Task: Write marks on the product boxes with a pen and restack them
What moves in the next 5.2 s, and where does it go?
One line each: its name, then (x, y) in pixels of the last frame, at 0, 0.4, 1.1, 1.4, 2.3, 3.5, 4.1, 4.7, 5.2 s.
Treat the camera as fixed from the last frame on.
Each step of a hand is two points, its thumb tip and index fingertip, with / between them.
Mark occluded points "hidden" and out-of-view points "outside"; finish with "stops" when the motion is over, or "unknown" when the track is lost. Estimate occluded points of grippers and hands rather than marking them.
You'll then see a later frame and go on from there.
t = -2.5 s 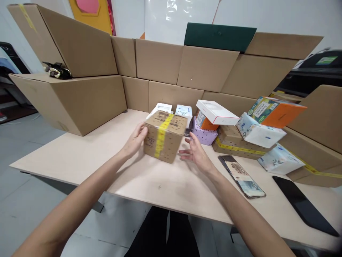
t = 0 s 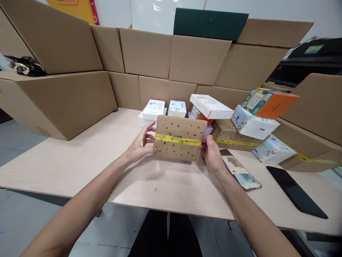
brown dotted box with yellow tape: (180, 138) (179, 139) (178, 139) (179, 139) (176, 139) (179, 138) (179, 139) (180, 135) (173, 133)
black pen: hidden (208, 163) (206, 160) (215, 138) (208, 121) (207, 159) (200, 159) stops
smartphone in patterned case: (239, 170) (239, 170) (239, 170) (239, 170) (239, 170) (239, 170) (233, 168) (238, 171) (196, 160)
left hand: (157, 149)/(156, 123) (157, 152)/(156, 121) (163, 150)/(163, 129) (164, 150)/(164, 132) (164, 149)/(164, 132) (164, 149)/(164, 131) (165, 151)/(164, 130) (167, 150)/(166, 131) (167, 150)/(166, 132)

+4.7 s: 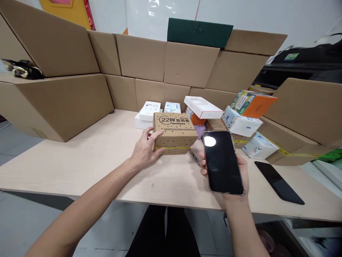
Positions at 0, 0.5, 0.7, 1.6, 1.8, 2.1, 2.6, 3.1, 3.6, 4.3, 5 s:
brown dotted box with yellow tape: (174, 133) (167, 132) (167, 132) (172, 134) (170, 134) (170, 134) (156, 134) (110, 123) (114, 115) (116, 113) (116, 113)
smartphone in patterned case: (223, 162) (187, 152) (185, 152) (212, 159) (232, 167) (226, 171) (231, 173) stops
flat white power bank box: (150, 110) (150, 110) (150, 110) (150, 110) (150, 110) (150, 110) (150, 110) (150, 110) (150, 110) (151, 111) (166, 150)
left hand: (163, 148)/(161, 131) (163, 148)/(162, 132) (163, 149)/(162, 132) (162, 148)/(160, 130) (161, 147)/(159, 128) (161, 146)/(159, 127) (146, 132)/(143, 125) (117, 123)/(103, 113) (111, 125)/(110, 107) (159, 119)/(149, 111) (151, 166)/(157, 141)
right hand: (234, 152)/(207, 147) (199, 140)/(174, 138) (197, 141)/(173, 139) (225, 148)/(203, 143) (228, 159)/(225, 153) (221, 170)/(223, 162) (166, 149)/(167, 143) (130, 145)/(129, 137) (163, 162)/(161, 158) (168, 158)/(166, 158) (184, 144)/(182, 145)

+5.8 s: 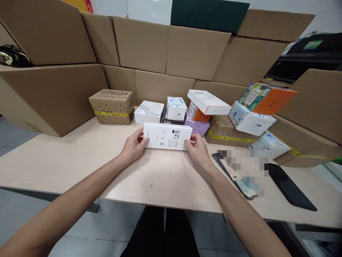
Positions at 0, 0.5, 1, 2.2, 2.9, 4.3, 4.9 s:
black pen: hidden hidden hidden (200, 153) (193, 134) (191, 138) (203, 138)
flat white power bank box: (167, 136) (167, 136) (165, 137) (166, 144) (168, 149) (166, 148) (167, 146)
left hand: (149, 139)/(147, 126) (149, 142)/(147, 130) (142, 143)/(147, 133) (147, 148)/(148, 128) (146, 148)/(152, 139) (162, 158)/(169, 155) (160, 156)/(166, 153)
right hand: (186, 141)/(187, 138) (184, 143)/(186, 133) (189, 147)/(184, 136) (199, 155)/(202, 158) (186, 137)/(189, 139) (180, 141)/(182, 144) (197, 139)/(199, 142)

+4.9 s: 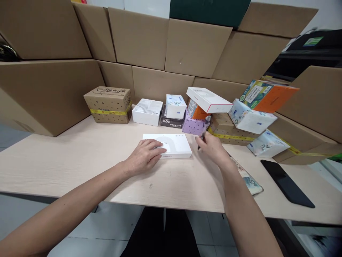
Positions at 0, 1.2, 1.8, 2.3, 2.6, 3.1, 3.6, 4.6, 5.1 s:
black pen: (203, 136) (202, 146) stops
smartphone in patterned case: (243, 175) (233, 170) (193, 146) (180, 154) (182, 155) (183, 154) (181, 153) (227, 158) (238, 164)
flat white power bank box: (167, 146) (166, 143) (161, 142) (155, 139) (155, 139) (155, 139) (155, 138) (144, 143) (89, 129)
left hand: (159, 155)/(166, 152) (157, 154)/(164, 151) (157, 152)/(162, 151) (157, 151)/(161, 151) (158, 152)/(161, 151) (158, 152)/(161, 151) (158, 152)/(160, 152) (161, 160)/(169, 138) (135, 136)/(138, 121)
right hand: (196, 137)/(199, 141) (222, 165)/(227, 159) (199, 128)/(178, 131) (186, 142)/(169, 143) (186, 142)/(167, 143) (186, 141)/(166, 143) (185, 141)/(167, 142) (223, 158)/(223, 150) (204, 147)/(200, 140)

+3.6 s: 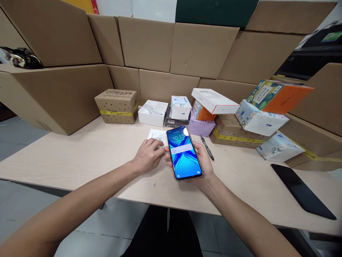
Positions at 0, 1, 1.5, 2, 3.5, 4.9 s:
smartphone in patterned case: (184, 153) (234, 160) (244, 166) stops
flat white power bank box: (159, 138) (148, 143) (98, 128) (106, 129) stops
white Super Meal box: (153, 113) (153, 113) (153, 113) (154, 111) (179, 131) (175, 137)
left hand: (162, 152)/(165, 152) (166, 160)/(173, 138) (140, 136)/(144, 122) (167, 118)/(156, 110) (169, 140)/(162, 122) (160, 142)/(157, 122)
right hand: (189, 142)/(171, 142) (230, 160)/(230, 152) (209, 148)/(205, 141) (197, 155)/(188, 152) (191, 139)/(194, 127) (187, 143)/(188, 128)

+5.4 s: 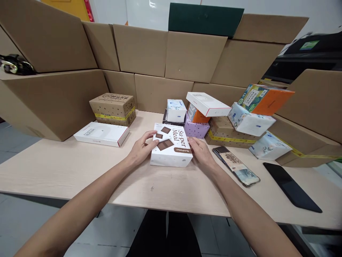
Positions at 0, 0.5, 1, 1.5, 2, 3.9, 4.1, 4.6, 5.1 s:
black pen: hidden (202, 148) (218, 131) (201, 136) (193, 136) (197, 153) (197, 153) (197, 153) hidden
smartphone in patterned case: (236, 166) (236, 166) (236, 166) (236, 166) (236, 166) (232, 164) (232, 165) (232, 148) (180, 159)
left hand: (158, 139)/(158, 132) (158, 142)/(158, 132) (159, 146)/(163, 141) (176, 162)/(180, 156) stops
right hand: (190, 137)/(184, 142) (203, 153)/(206, 155) (203, 134)/(205, 135) (186, 136)/(186, 140) (182, 137)/(183, 143) (222, 161)/(228, 155) (224, 162)/(228, 155) (241, 137)/(211, 136) (189, 144)/(166, 148)

